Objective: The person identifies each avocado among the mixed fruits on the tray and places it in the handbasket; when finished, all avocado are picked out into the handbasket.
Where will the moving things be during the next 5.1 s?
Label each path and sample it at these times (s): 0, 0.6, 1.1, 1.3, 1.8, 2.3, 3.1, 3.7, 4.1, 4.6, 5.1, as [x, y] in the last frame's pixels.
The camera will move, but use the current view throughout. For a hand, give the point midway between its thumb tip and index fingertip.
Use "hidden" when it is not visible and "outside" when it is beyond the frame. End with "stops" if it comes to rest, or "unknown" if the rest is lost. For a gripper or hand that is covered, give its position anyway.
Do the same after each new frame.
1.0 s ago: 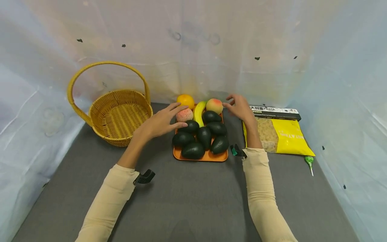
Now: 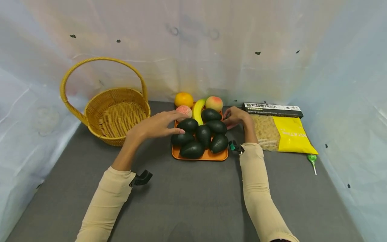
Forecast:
dark green avocado: [181, 138] [181, 138] [181, 138] [181, 138] [181, 138] [181, 138] [184, 137] [180, 133] [170, 124] [159, 107] [130, 97]
left hand: [184, 127] [185, 130] [184, 133] [184, 131] [186, 131] [185, 136] [184, 139] [178, 134] [170, 125] [157, 107] [128, 96]

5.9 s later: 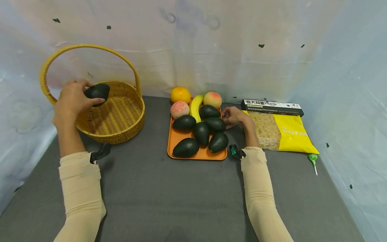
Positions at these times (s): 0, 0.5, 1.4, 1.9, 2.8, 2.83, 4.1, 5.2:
dark green avocado: [97, 93] [96, 98] [97, 102] [97, 102] [97, 102] [97, 102] hidden [96, 105]
left hand: [93, 91] [92, 99] [93, 101] [93, 100] [96, 95] [95, 94] [142, 96] [193, 142]

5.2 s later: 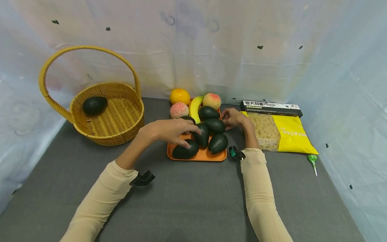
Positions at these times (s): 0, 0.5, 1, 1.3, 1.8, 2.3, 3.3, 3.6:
dark green avocado: [186, 149] [186, 147] [186, 147] [186, 149] [185, 148] [183, 140] [139, 110] [130, 107]
left hand: [193, 143] [194, 150] [193, 150] [192, 152] [191, 151] [189, 143] [142, 113] [133, 108]

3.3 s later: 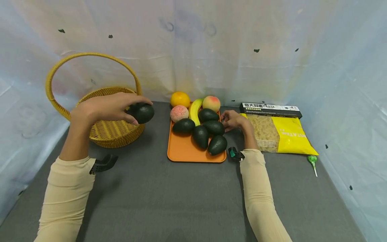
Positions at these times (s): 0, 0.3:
dark green avocado: [140, 113] [132, 110]
left hand: [143, 115] [134, 110]

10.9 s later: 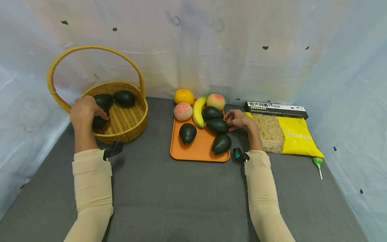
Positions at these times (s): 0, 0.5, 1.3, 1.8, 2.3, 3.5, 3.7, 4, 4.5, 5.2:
left hand: [96, 113] [93, 113] [93, 107] [107, 108] [158, 106] [199, 126] [200, 127] [200, 129] [200, 132] [197, 132]

